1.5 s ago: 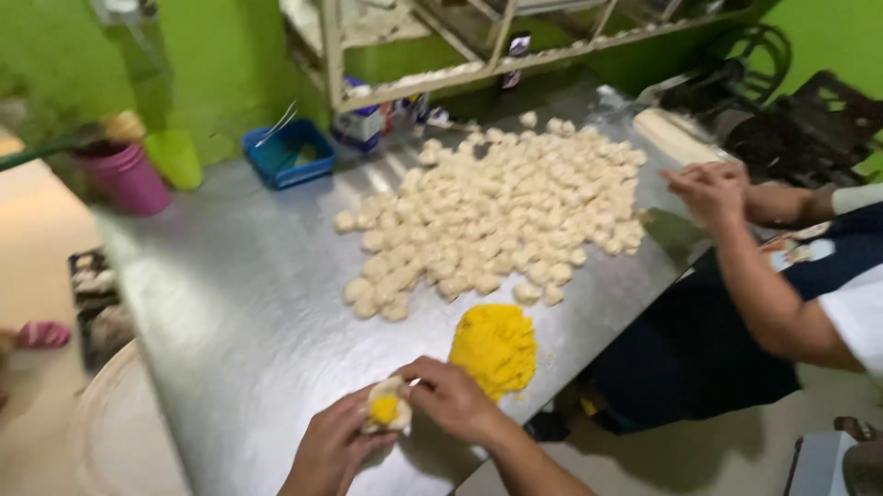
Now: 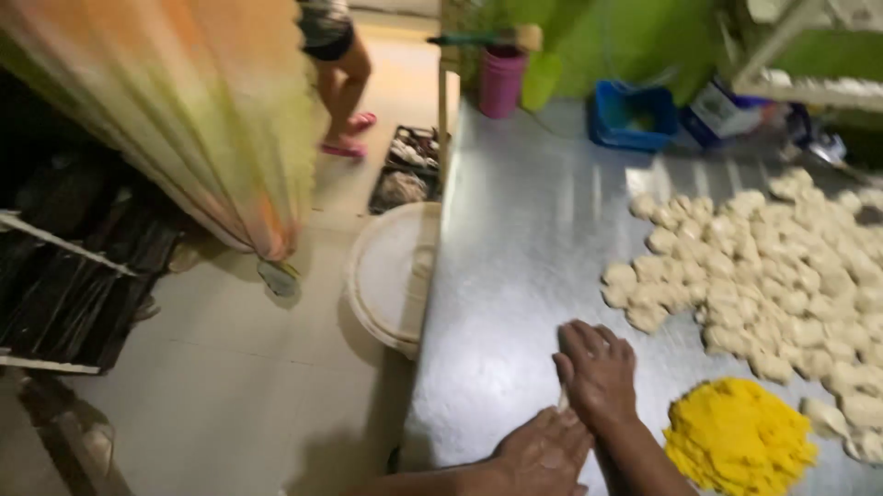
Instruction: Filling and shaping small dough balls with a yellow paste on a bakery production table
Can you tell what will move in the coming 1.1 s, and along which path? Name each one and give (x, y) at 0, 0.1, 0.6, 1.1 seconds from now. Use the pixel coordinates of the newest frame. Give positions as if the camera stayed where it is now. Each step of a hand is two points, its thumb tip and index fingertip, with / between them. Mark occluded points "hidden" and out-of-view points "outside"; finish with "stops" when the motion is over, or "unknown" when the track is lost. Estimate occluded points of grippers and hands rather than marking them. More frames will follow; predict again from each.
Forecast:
left hand: (583, 485)/(587, 430) (576, 492)/(585, 430) (533, 466)/(553, 427) (559, 429)/(558, 408)
right hand: (552, 355)/(557, 327) (554, 346)/(564, 315) (540, 463)/(558, 441) (574, 431)/(576, 417)

